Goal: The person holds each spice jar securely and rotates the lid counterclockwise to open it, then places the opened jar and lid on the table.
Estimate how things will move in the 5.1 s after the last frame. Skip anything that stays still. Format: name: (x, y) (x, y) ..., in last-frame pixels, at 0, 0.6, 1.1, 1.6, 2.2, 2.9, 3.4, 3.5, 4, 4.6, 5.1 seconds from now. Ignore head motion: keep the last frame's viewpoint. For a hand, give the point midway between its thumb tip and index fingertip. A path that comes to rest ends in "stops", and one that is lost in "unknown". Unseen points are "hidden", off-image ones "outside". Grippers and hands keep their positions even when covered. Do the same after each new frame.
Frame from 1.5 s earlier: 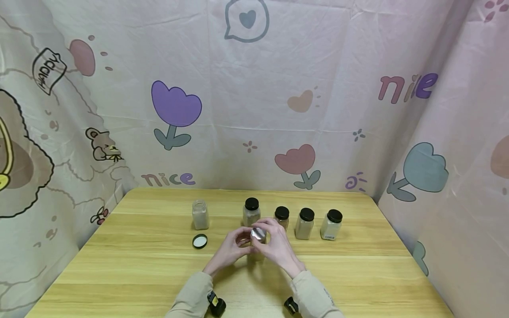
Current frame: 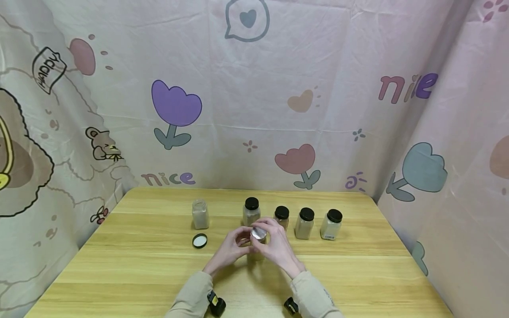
glass jar of yellow spice: (256, 251) (256, 251) (255, 251) (251, 241) (236, 229) (227, 218) stops
silver jar lid: (258, 233) (259, 233) (258, 232) (257, 230) (253, 235) (245, 246) (241, 246) (239, 246) (229, 241) (226, 237) (224, 238)
left hand: (252, 243) (251, 242) (252, 242) (248, 240) (229, 224) (218, 212) (215, 212) (215, 213) (209, 217) stops
right hand: (247, 234) (247, 234) (247, 234) (247, 228) (243, 235) (235, 251) (233, 250) (231, 249) (221, 243) (218, 238) (228, 244)

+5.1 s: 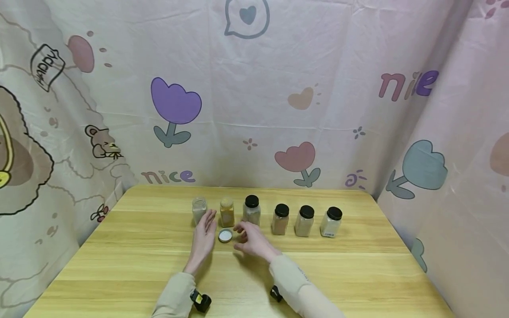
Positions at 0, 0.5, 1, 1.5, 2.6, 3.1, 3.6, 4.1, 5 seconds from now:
glass jar of gray spice: (251, 216) (251, 216) (251, 216) (252, 217) (256, 225) (261, 243) (262, 247) stops
black jar lid: (251, 201) (251, 201) (251, 201) (252, 201) (255, 210) (261, 226) (264, 230) stops
left hand: (207, 217) (214, 220) (233, 220) (241, 211) (250, 217) (257, 235) (258, 238) stops
right hand: (228, 242) (248, 243) (260, 243) (262, 243) (263, 238) (261, 230) (255, 231) stops

